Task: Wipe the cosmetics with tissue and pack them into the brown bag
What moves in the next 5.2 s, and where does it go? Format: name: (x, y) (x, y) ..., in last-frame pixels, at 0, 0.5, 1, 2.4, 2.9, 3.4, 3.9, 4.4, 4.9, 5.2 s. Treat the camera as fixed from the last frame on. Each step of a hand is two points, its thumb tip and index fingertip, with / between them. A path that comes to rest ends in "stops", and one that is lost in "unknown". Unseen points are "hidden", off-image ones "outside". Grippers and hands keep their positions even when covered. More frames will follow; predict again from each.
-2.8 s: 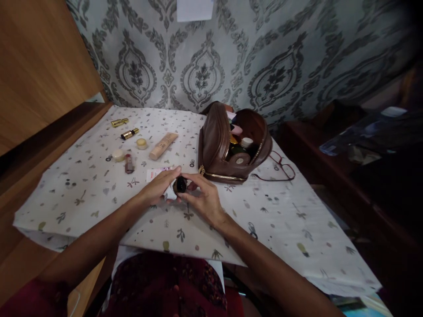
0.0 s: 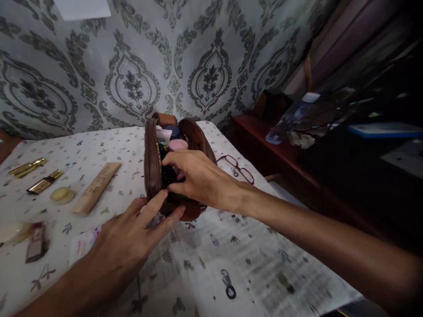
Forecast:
white tissue: hidden hidden hidden hidden hidden hidden outside outside (62, 285) (81, 295)
small cream jar with yellow lid: (15, 232) (15, 232) (15, 232) (15, 232) (15, 232) (20, 238) (28, 248) (54, 265) (82, 282) (107, 257)
left hand: (142, 228)/(181, 208) (138, 225)/(177, 210) (135, 224)/(176, 211) (114, 253)/(144, 238) (66, 250)/(90, 236) (11, 233)/(21, 216) outside/(12, 242) (68, 305)/(88, 275) (82, 255)/(98, 246) (78, 264)/(110, 250)
right hand: (170, 183)/(161, 173) (166, 184)/(161, 176) (169, 185)/(164, 181) (168, 196)/(174, 202) unknown

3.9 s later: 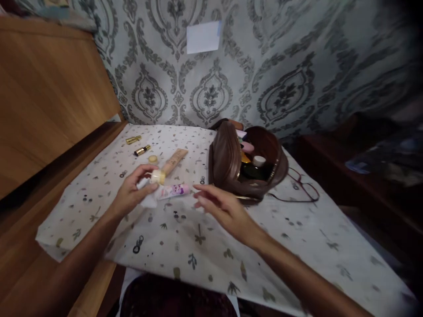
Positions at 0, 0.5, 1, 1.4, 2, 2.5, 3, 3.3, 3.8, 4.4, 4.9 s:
white tissue: (148, 195) (192, 217) (174, 201) (183, 210) (180, 209) (193, 208) hidden hidden hidden (214, 173) (212, 174)
small cream jar with yellow lid: (157, 177) (168, 191) (181, 207) (193, 200) (188, 212) (205, 205) (275, 159) (254, 161) (241, 165) hidden hidden
left hand: (157, 182)/(156, 170) (188, 206)/(197, 198) (187, 190)/(192, 190) (189, 192)/(197, 196) (189, 194)/(187, 204) (213, 196)/(205, 199) (226, 174)/(247, 166) (228, 174)/(255, 166) (225, 174)/(250, 168) (218, 172)/(222, 166) (216, 175)/(218, 169)
right hand: (200, 197)/(192, 189) (188, 204)/(189, 199) (182, 224)/(184, 201) (192, 208)/(192, 194) (185, 217)/(186, 205) (205, 219)/(209, 195) (276, 165)/(279, 150) (257, 164)/(255, 157) (243, 167)/(246, 166) (244, 173)/(241, 168) (243, 170)/(242, 167)

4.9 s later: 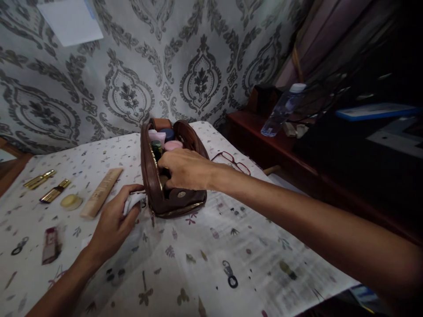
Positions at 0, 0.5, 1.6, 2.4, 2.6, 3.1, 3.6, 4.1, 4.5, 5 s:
white tissue: (133, 202) (27, 204) (87, 256) (75, 248) (99, 261) (83, 268) (80, 283) (135, 243) (161, 241) hidden
small cream jar with yellow lid: (71, 202) (71, 202) hidden (119, 231) (119, 237) (119, 247) (126, 244) (176, 188) (195, 156) (213, 137)
left hand: (137, 201)/(143, 189) (45, 202)/(45, 193) (88, 248)/(99, 244) (80, 233)/(96, 226) (99, 253)/(115, 227) (93, 234)/(106, 238) (85, 245)/(105, 245) (131, 221)/(150, 199) (164, 216)/(176, 202) (154, 213)/(171, 199)
right hand: (167, 181)/(164, 180) (152, 220)/(152, 232) (78, 269)/(100, 256) (76, 285)/(94, 241) (99, 261)/(104, 238) (74, 307)/(94, 257) (99, 278)/(93, 258) (152, 215)/(162, 188) (179, 171)/(190, 151) (198, 143)/(208, 124)

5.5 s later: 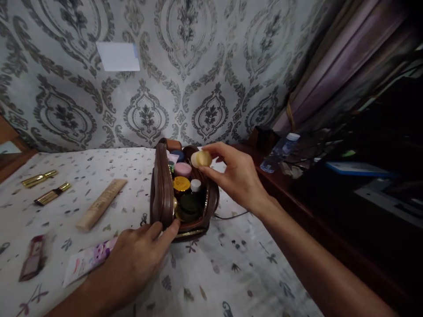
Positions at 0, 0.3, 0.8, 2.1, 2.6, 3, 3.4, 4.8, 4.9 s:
white tissue: hidden hidden hidden (97, 262) (78, 275) (44, 276) (52, 199) (42, 255) (24, 252)
small cream jar with yellow lid: (201, 159) (194, 160) (189, 189) hidden hidden hidden hidden hidden hidden
small dark bottle with gold cap: (52, 194) (52, 194) (52, 194) (52, 194) (52, 194) (52, 194) hidden (128, 234) (127, 229)
left hand: (157, 236)/(177, 222) (152, 234)/(174, 219) (152, 227)/(171, 217) (101, 246)/(112, 228) (81, 259)/(91, 239) (45, 256)/(60, 238) (43, 193)/(46, 184) (29, 253)/(43, 241) (16, 250)/(30, 237)
right hand: (201, 165)/(200, 153) (195, 165)/(192, 157) (191, 193)/(189, 192) (191, 216)/(176, 220) (186, 238)/(171, 235) (172, 238)/(159, 234) (99, 285)/(77, 297) (96, 246)/(109, 256) (97, 235)/(113, 249)

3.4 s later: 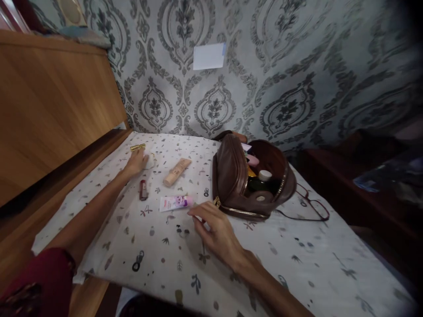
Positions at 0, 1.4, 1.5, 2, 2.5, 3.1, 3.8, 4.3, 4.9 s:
white tissue: (149, 162) (159, 190) (148, 186) (147, 192) (148, 193) (147, 193) (144, 190) (145, 193) (149, 194)
left hand: (147, 157)/(146, 152) (157, 185)/(157, 183) (148, 182)/(148, 179) (148, 187)/(145, 180) (147, 189)/(146, 184) (146, 188)/(144, 188) (143, 188)/(141, 190) (146, 191)/(144, 192) (149, 192)/(150, 190)
right hand: (196, 216)/(186, 217) (196, 193)/(196, 205) (191, 188)/(197, 202) (190, 186)/(194, 198) (199, 186)/(190, 191) (196, 184)/(193, 191) (162, 213)/(162, 205) (147, 211)/(153, 207) (182, 203)/(182, 199)

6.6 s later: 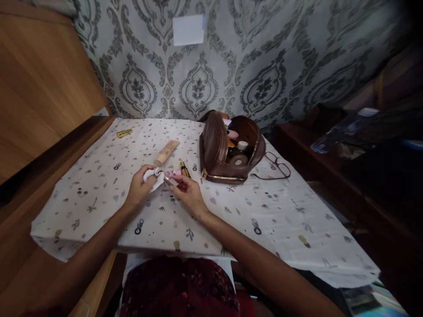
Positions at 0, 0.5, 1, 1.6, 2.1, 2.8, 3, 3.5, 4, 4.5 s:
white tissue: (154, 178) (167, 191) (161, 191) (154, 192) (157, 189) (154, 191) (156, 191) (159, 190) hidden hidden
mauve lip gloss: (172, 181) (178, 189) (173, 189) (167, 186) (167, 187) (165, 190) (162, 189) (162, 191) (146, 196) (139, 197)
left hand: (156, 176)/(157, 172) (164, 187)/(172, 182) (155, 189)/(162, 187) (156, 194)/(157, 187) (158, 190)/(163, 186) (149, 193)/(158, 191) (146, 196)/(155, 193) (154, 192)/(160, 190) (152, 197)/(158, 195) (144, 201)/(149, 198)
right hand: (169, 187)/(169, 180) (172, 195)/(170, 188) (169, 194)/(171, 188) (170, 189)/(172, 183) (170, 193)/(171, 187) (169, 196)/(171, 190) (168, 195)/(171, 189) (168, 195)/(170, 187) (164, 196)/(167, 191) (161, 198)/(165, 190)

